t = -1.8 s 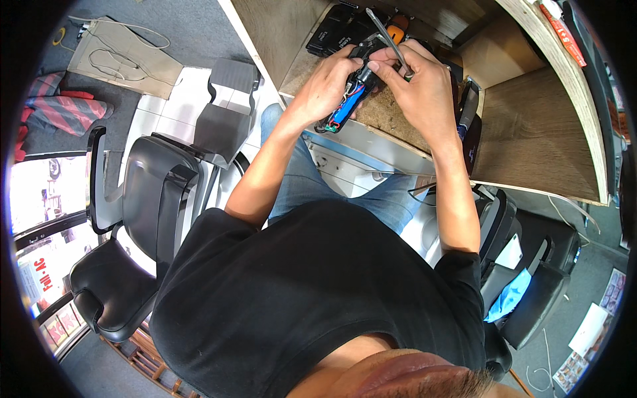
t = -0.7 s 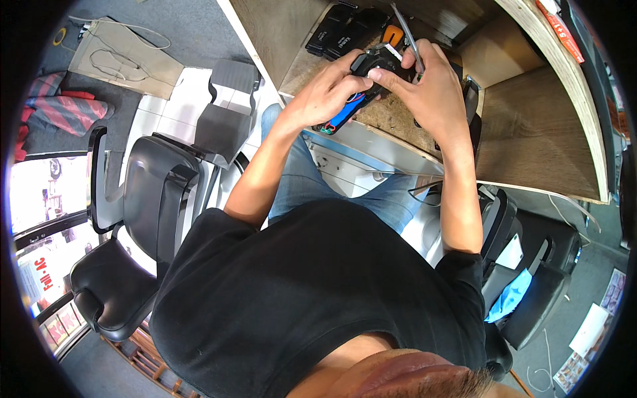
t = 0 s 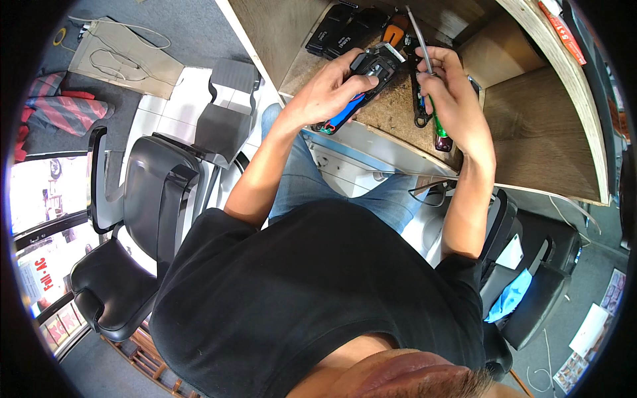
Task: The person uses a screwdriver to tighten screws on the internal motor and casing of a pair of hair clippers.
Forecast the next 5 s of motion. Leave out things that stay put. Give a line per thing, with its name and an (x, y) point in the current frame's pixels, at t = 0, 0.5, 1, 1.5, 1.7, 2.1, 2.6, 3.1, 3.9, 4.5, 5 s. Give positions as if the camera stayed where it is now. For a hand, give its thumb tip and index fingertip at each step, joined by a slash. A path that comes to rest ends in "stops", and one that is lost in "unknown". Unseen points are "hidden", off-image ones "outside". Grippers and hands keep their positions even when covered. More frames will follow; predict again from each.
green-handled screwdriver: (431, 78) (432, 119) (426, 125) (429, 123) (431, 121) (429, 123) (430, 123) (438, 106) (436, 100) stops
left hand: (373, 81)/(373, 74) (369, 72)/(371, 65) (366, 73)/(369, 68) (366, 72)/(370, 65) (366, 76)/(367, 69) (365, 75)/(365, 60) (368, 75)/(370, 61) (372, 74)/(370, 62) (368, 72)/(368, 61) (370, 73)/(368, 65) (364, 71)/(363, 60)
right hand: (418, 72)/(419, 57) (431, 144)/(434, 117) (433, 154)/(438, 126) (437, 147)/(444, 123) (441, 145)/(450, 123) (438, 147)/(445, 124) (442, 145)/(447, 124) (452, 119)/(463, 104) (451, 127)/(465, 109) (447, 130)/(476, 114) (439, 130)/(472, 114)

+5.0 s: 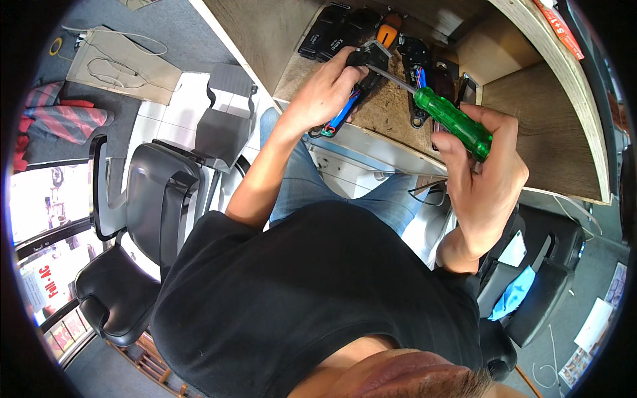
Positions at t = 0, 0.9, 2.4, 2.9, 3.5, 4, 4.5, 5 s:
right hand: (433, 131)/(467, 113) (436, 129)/(471, 106) (429, 123)/(476, 100) (438, 116)/(480, 101) stops

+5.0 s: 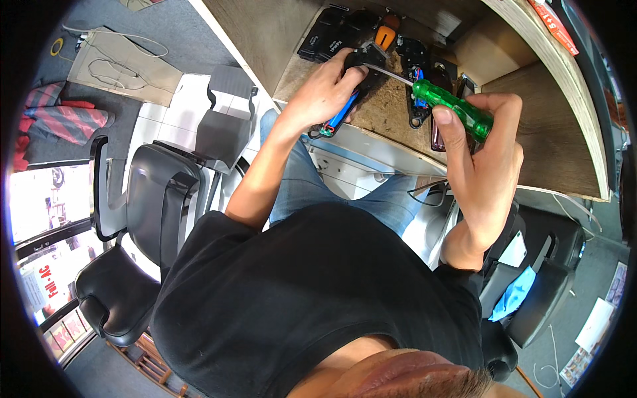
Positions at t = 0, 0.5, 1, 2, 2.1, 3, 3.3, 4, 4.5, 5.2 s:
right hand: (437, 112)/(473, 100) (437, 119)/(473, 107) (438, 110)/(476, 102) (440, 115)/(472, 105) (437, 115)/(469, 106) (440, 106)/(477, 103) (438, 109)/(476, 106) (433, 113)/(471, 108) (426, 112)/(474, 102) (450, 98)/(479, 118)

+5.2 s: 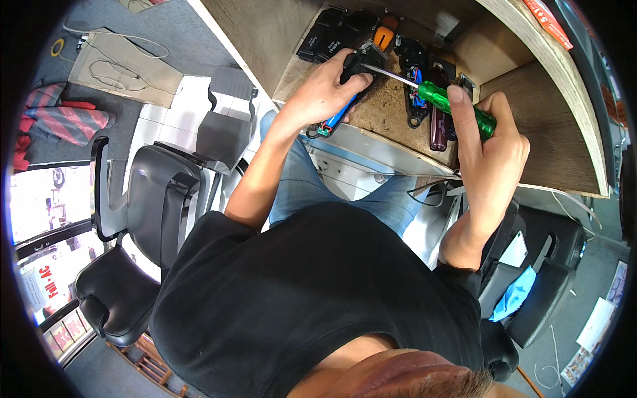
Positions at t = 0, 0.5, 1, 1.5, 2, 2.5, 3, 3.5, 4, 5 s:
opened black hair clipper with blue battery: (354, 88) (348, 89) (343, 88) (341, 86) (342, 86) (342, 84) (342, 89) (341, 90) (343, 90) (327, 79)
green-handled screwdriver: (428, 93) (450, 112) (419, 106) (423, 118) (418, 150) (435, 125) (406, 125) (405, 124) (409, 120) (395, 90)
left hand: (368, 81)/(364, 66) (350, 69)/(355, 59) (352, 68)/(355, 62) (352, 65)/(352, 58) (352, 64)/(352, 50) (348, 59)/(355, 51) (347, 65)/(352, 53) (347, 66)/(351, 51) (351, 67)/(357, 54) (318, 48)/(325, 42)
right hand: (448, 96)/(477, 117) (486, 144)/(472, 136) (430, 139)/(436, 127) (434, 140)/(401, 124) (395, 159)/(397, 175) (414, 130)/(414, 132) (398, 119)/(397, 114) (399, 119)/(397, 116) (407, 121)/(404, 114) (406, 101)/(404, 95)

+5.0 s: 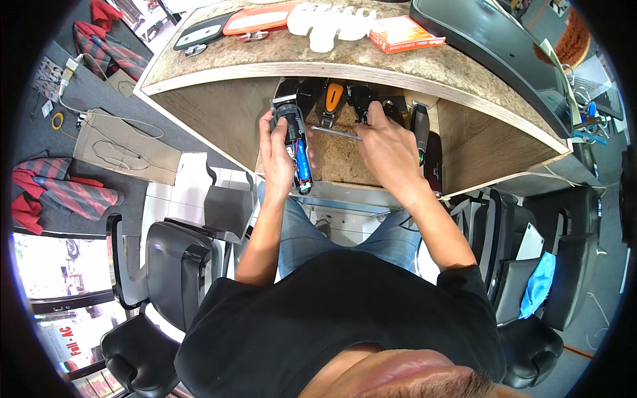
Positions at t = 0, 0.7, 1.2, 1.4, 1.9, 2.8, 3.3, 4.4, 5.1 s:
opened black hair clipper with blue battery: (297, 144) (295, 144) (295, 142) (295, 143) (311, 140) stops
green-handled screwdriver: (358, 137) (358, 134) (360, 132) (372, 129) (361, 140) (343, 139) (342, 139) (376, 163) (373, 163)
left hand: (282, 119)/(289, 112) (278, 121)/(285, 113) (278, 122)/(286, 113) (275, 124)/(285, 110) (296, 128)/(299, 108) (302, 133)/(295, 109) (314, 142)/(296, 108) stops
right hand: (370, 144)/(367, 139) (369, 140)/(369, 139) (363, 137)/(365, 131) (362, 131)/(365, 123) (335, 140)/(336, 133) (326, 140)/(332, 130) (327, 140)/(330, 133) (380, 166)/(372, 154) (376, 165)/(365, 154)

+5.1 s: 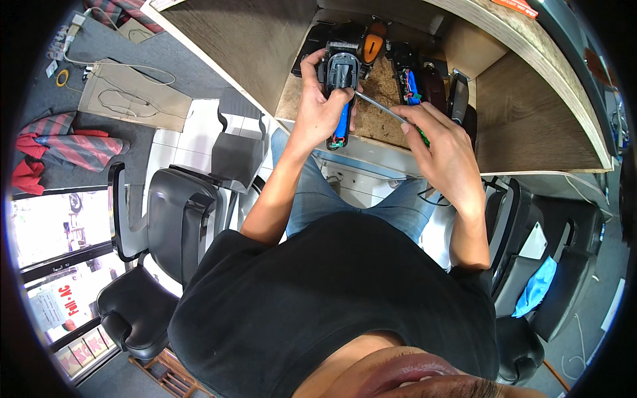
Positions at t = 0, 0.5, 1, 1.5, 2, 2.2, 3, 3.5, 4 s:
green-handled screwdriver: (408, 124) (407, 120) (403, 113) (402, 113) (390, 98) (395, 96) (395, 99) (395, 94) (395, 93)
right hand: (410, 126)/(401, 112) (411, 125)/(403, 112) (416, 126)/(406, 110) (415, 126)/(404, 110) (415, 124)/(402, 99) (420, 124)/(407, 99) (418, 126)/(408, 100) (417, 117)/(415, 106) (420, 115)/(416, 106)

